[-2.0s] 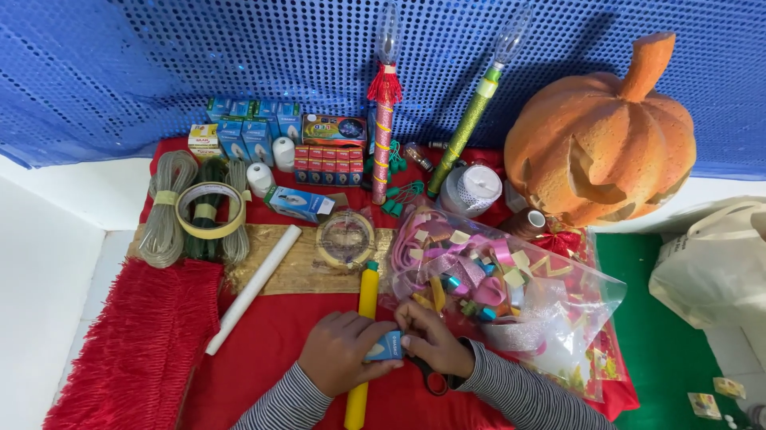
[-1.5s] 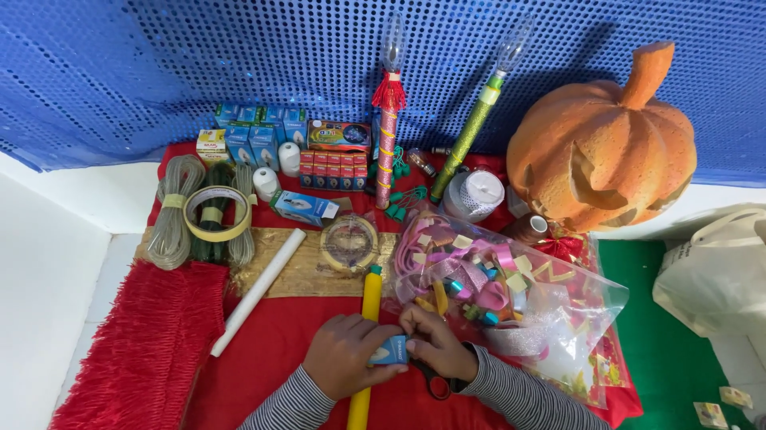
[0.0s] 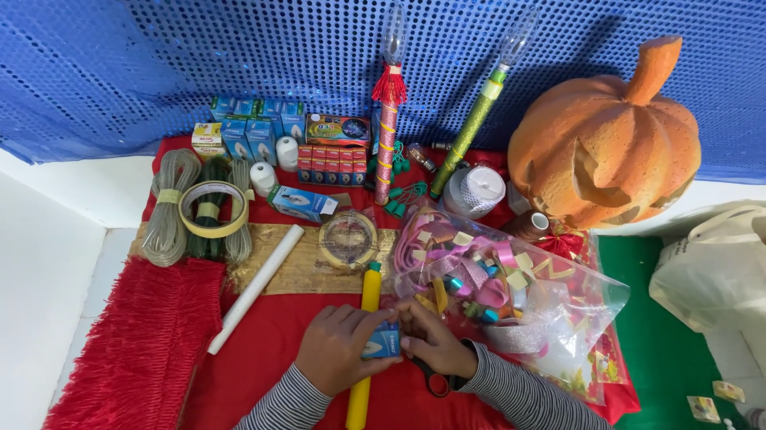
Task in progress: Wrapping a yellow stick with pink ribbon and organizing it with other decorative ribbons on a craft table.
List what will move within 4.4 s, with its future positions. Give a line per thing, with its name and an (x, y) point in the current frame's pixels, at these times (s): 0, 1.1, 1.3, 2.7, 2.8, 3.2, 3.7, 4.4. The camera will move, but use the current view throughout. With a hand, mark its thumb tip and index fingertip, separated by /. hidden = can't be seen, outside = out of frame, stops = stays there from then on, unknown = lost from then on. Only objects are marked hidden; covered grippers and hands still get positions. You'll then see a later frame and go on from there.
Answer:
small blue light bulb box: (375, 343) (379, 346) (380, 346) (375, 325) (377, 328) (377, 328) (377, 326) (367, 314)
left hand: (400, 358)/(389, 312) (400, 357)/(394, 313) (400, 357)/(394, 312) (396, 345)/(385, 304) (395, 345)/(389, 311) (391, 345)/(385, 313) (398, 343)/(387, 311) (385, 336)/(382, 300)
right hand: (399, 337)/(390, 324) (396, 342)/(389, 331) (397, 342)/(389, 329) (407, 326)/(404, 306) (397, 336)/(389, 310) (392, 344)/(388, 312) (390, 341)/(395, 316) (390, 338)/(395, 315)

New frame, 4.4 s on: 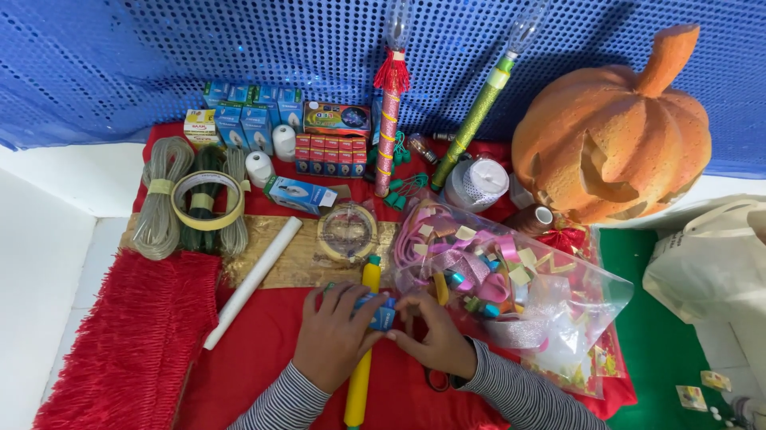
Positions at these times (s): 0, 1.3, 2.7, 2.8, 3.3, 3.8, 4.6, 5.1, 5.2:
small blue light bulb box: (366, 308) (379, 323) (287, 283) (286, 284) (290, 283) (290, 284) (283, 286) stops
clear plastic bag of ribbons: (504, 281) (504, 281) (496, 276) (495, 277) (494, 275) (494, 273) (486, 282) stops
left hand: (385, 330)/(382, 294) (378, 327)/(388, 302) (321, 293)/(314, 265) (321, 293)/(312, 264) (315, 287)/(310, 262) (318, 289)/(310, 262) (334, 297)/(323, 267) stops
right hand: (390, 332)/(395, 309) (393, 344)/(396, 321) (592, 329)/(588, 315) (574, 310)/(572, 304) (538, 318)/(534, 295) (522, 282)/(520, 264) (480, 282)/(479, 278) (464, 298)/(469, 274) (467, 294)/(468, 273)

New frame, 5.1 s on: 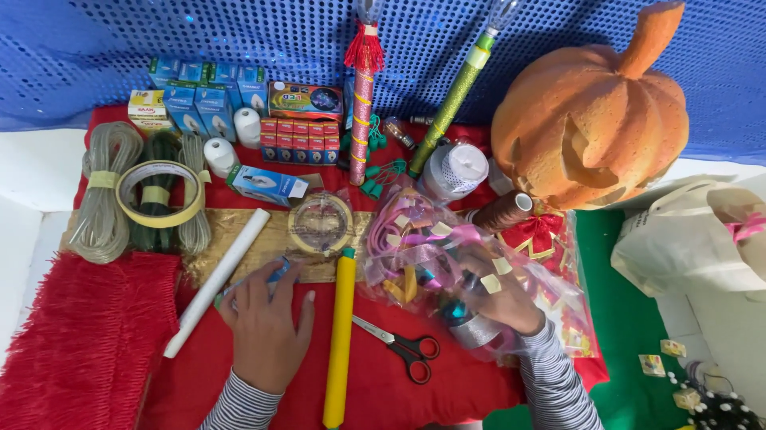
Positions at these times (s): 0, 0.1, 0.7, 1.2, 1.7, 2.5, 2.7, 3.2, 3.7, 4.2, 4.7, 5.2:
left hand: (308, 296)/(297, 264) (308, 295)/(296, 264) (306, 293)/(294, 263) (306, 292)/(294, 262) (307, 296)/(295, 265) (315, 305)/(318, 278) (317, 308)/(319, 278) (326, 313)/(325, 283) (314, 310)/(314, 283) stops
right hand: (445, 289)/(450, 265) (447, 285)/(449, 263) (462, 277)/(459, 261) (469, 272)/(463, 260) (488, 267)/(473, 250) (512, 340)/(508, 350) (488, 332)/(471, 321) (465, 303)/(472, 296) (512, 268)/(513, 242) (523, 266)/(530, 247) (530, 273)/(531, 267) (505, 296)/(511, 270)

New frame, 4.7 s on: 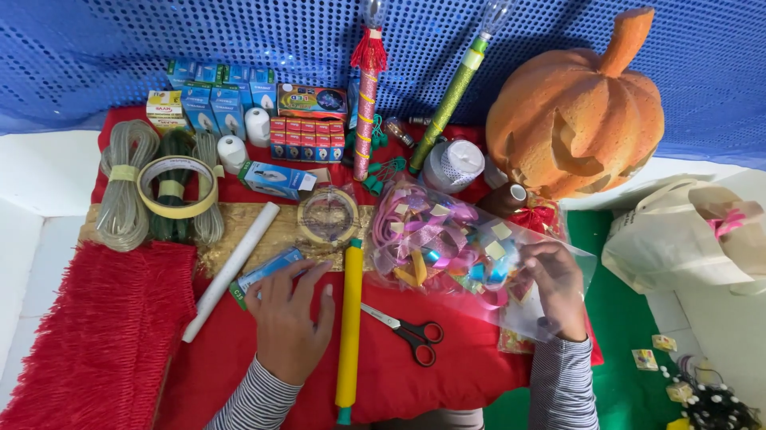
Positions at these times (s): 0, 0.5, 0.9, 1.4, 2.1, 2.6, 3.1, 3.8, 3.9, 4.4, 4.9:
right hand: (527, 257)/(528, 252) (505, 281)/(509, 256) (499, 283)/(492, 280) (484, 278)/(494, 274) (511, 267)/(513, 250) (473, 294)/(470, 263) (470, 282)/(470, 276) (481, 295)/(473, 263) (483, 298)/(471, 276) (483, 280)/(492, 278) (540, 288)/(538, 269)

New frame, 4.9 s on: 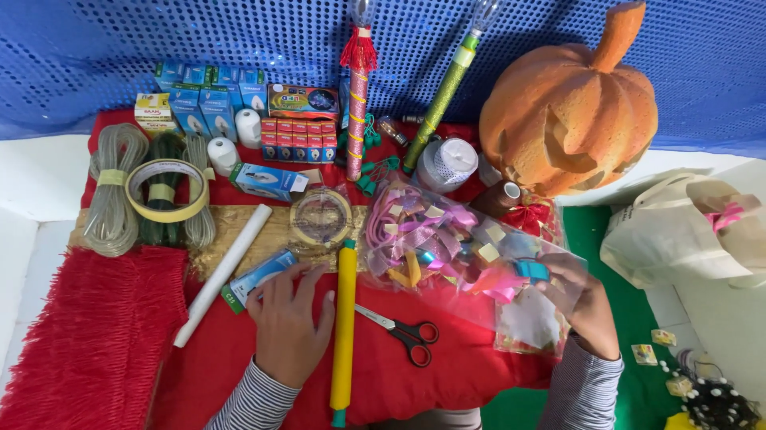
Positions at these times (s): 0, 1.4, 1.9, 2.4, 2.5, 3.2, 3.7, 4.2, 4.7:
clear plastic bag of ribbons: (468, 253) (470, 254) (469, 254) (470, 256) (470, 257) (470, 256) (471, 261) (481, 270) (492, 281)
long pink ribbon: (493, 283) (493, 283) (493, 283) (493, 283) (493, 283) (463, 298) (463, 304) (484, 311) (494, 322)
left hand: (327, 295)/(321, 266) (331, 296)/(323, 269) (331, 296)/(325, 269) (334, 297)/(327, 269) (333, 297)/(326, 269) (335, 296)/(328, 271) (336, 298)/(329, 271) (334, 300)/(329, 273) (342, 303)/(337, 276)
right hand: (536, 285)/(535, 267) (548, 271)/(536, 263) (505, 267)/(500, 255) (510, 255)/(496, 261) (504, 254)/(498, 256) (471, 248)/(474, 213) (476, 272)/(468, 252) (527, 282)/(518, 262) (539, 302)/(526, 282)

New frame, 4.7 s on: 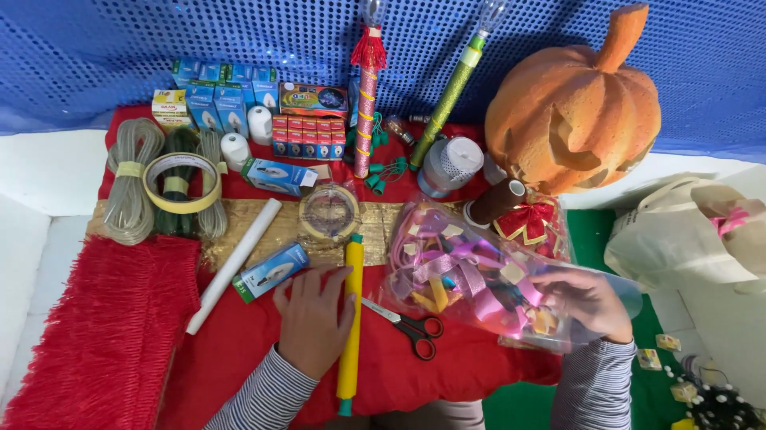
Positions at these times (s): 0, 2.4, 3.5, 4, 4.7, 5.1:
clear plastic bag of ribbons: (497, 278) (482, 278) (505, 257) stops
long pink ribbon: (500, 312) hidden (744, 286) (495, 260) (372, 254) (329, 236)
left hand: (350, 296)/(345, 270) (481, 266)/(492, 229) (513, 247)/(510, 199) (456, 295)/(464, 275) (346, 221)/(352, 207) (255, 182)/(257, 169)

